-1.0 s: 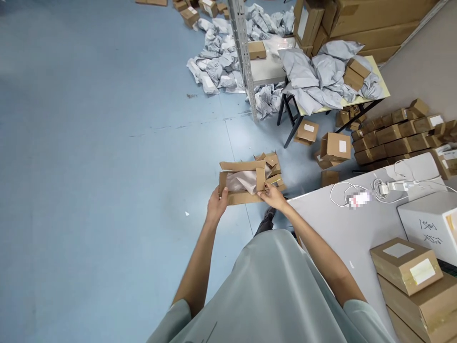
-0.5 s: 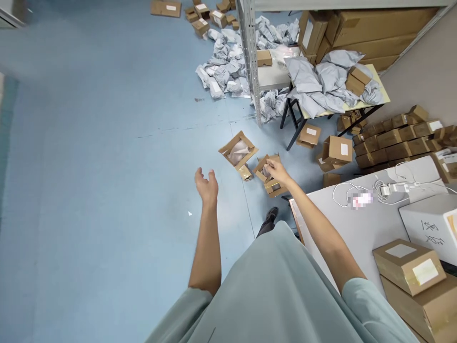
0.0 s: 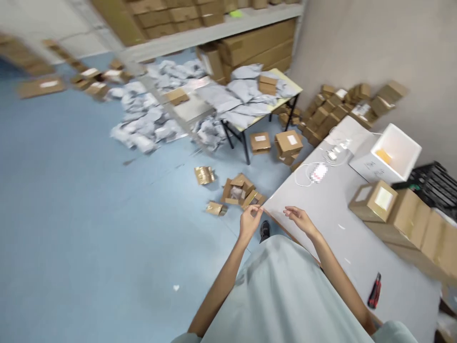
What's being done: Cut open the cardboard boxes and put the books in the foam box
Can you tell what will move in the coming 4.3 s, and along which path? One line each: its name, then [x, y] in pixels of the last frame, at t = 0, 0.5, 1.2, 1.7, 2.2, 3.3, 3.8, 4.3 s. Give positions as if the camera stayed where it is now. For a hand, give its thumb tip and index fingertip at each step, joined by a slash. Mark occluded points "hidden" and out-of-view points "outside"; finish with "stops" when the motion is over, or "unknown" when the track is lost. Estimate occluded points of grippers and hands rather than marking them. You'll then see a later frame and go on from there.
taped cardboard box with white label: [450, 253] [450, 253] [450, 253] [450, 253] [450, 253] [452, 255] outside [436, 315]
left hand: [261, 208]/[257, 213] [346, 234]/[336, 232] outside/[438, 337] [442, 308]/[427, 299] [449, 288]/[439, 282] [447, 277]/[444, 269] [438, 280]/[440, 277] [405, 277]/[402, 274]
right hand: [285, 212]/[282, 210] [382, 285]/[368, 273] outside outside outside [435, 255]/[452, 271] [440, 264]/outside [433, 337]/outside

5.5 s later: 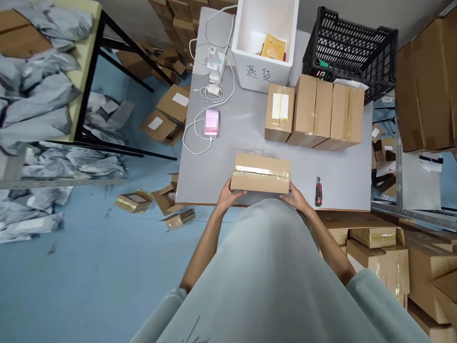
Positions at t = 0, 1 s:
right hand: [279, 194]/[285, 176] [292, 187]/[291, 182]

